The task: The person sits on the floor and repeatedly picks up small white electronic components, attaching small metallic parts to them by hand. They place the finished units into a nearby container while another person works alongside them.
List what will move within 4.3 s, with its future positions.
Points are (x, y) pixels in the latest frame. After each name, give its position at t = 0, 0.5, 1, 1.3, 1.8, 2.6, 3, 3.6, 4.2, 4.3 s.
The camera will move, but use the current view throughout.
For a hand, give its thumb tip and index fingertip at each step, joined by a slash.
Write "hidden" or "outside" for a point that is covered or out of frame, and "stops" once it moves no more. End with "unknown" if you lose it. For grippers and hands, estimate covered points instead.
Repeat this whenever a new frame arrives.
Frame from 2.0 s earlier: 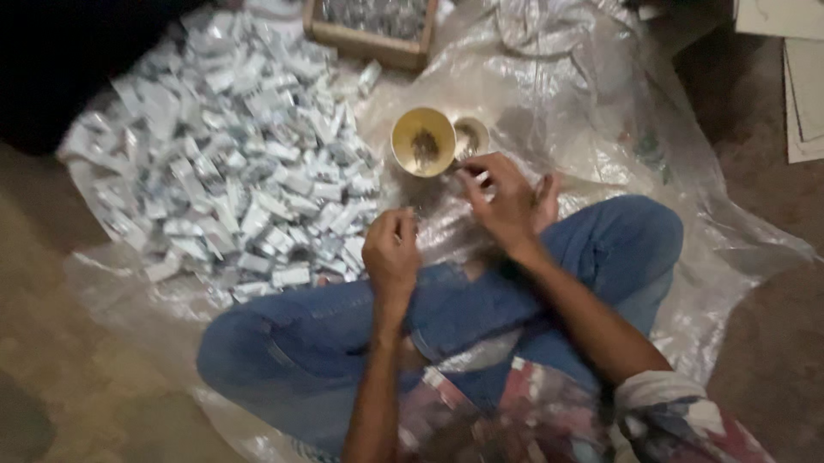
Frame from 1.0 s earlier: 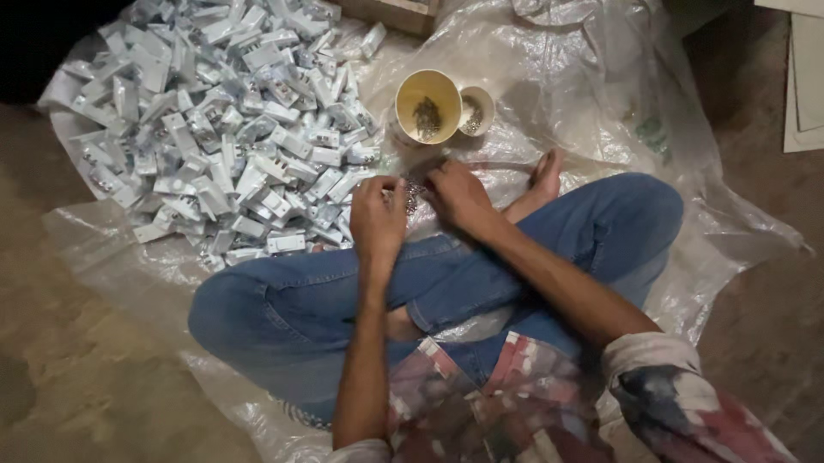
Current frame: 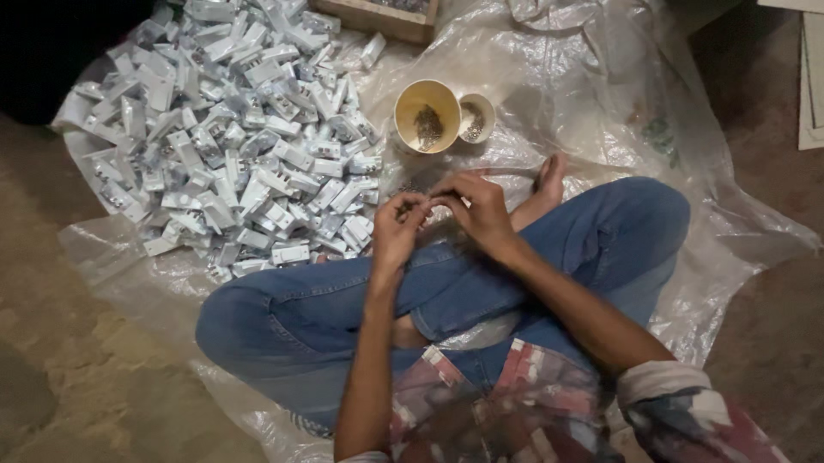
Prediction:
small metal part: (430, 201) (425, 202) (408, 193) hidden hidden hidden hidden hidden hidden hidden
left hand: (426, 202)/(428, 199) (420, 196)/(426, 203) (405, 187)/(408, 208) (431, 131)/(421, 130) (382, 184)/(372, 180) (423, 203)/(420, 191) (413, 188)/(409, 187) (416, 195)/(415, 201) (420, 195)/(418, 205) (425, 198)/(422, 203)
right hand: (438, 199)/(435, 187) (436, 205)/(434, 195) (451, 194)/(443, 188) (479, 122)/(476, 102) (451, 193)/(453, 185) (433, 205)/(430, 191) (425, 200)/(426, 187) (428, 209)/(427, 197) (438, 202)/(435, 187) (439, 199)/(436, 184)

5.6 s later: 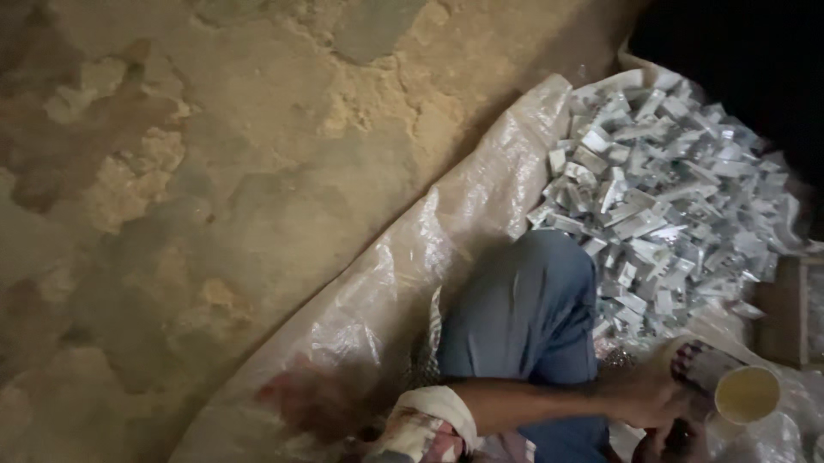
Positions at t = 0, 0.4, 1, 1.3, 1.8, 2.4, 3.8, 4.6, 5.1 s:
small metal part: hidden (665, 408) (685, 434) hidden hidden hidden hidden hidden hidden
left hand: (690, 399)/(711, 370) (675, 408)/(662, 406) (690, 422)/(671, 410) (704, 391)/(727, 397) (765, 416)/(790, 427) (725, 381)/(714, 360) (673, 412)/(669, 406) (673, 410)/(668, 406) (670, 403)/(665, 398)
right hand: (668, 410)/(678, 404) (658, 418)/(671, 415) (688, 444)/(695, 439) outside outside (708, 453)/(703, 447) (672, 422)/(680, 420) (677, 424)/(692, 419) (676, 423)/(688, 420)

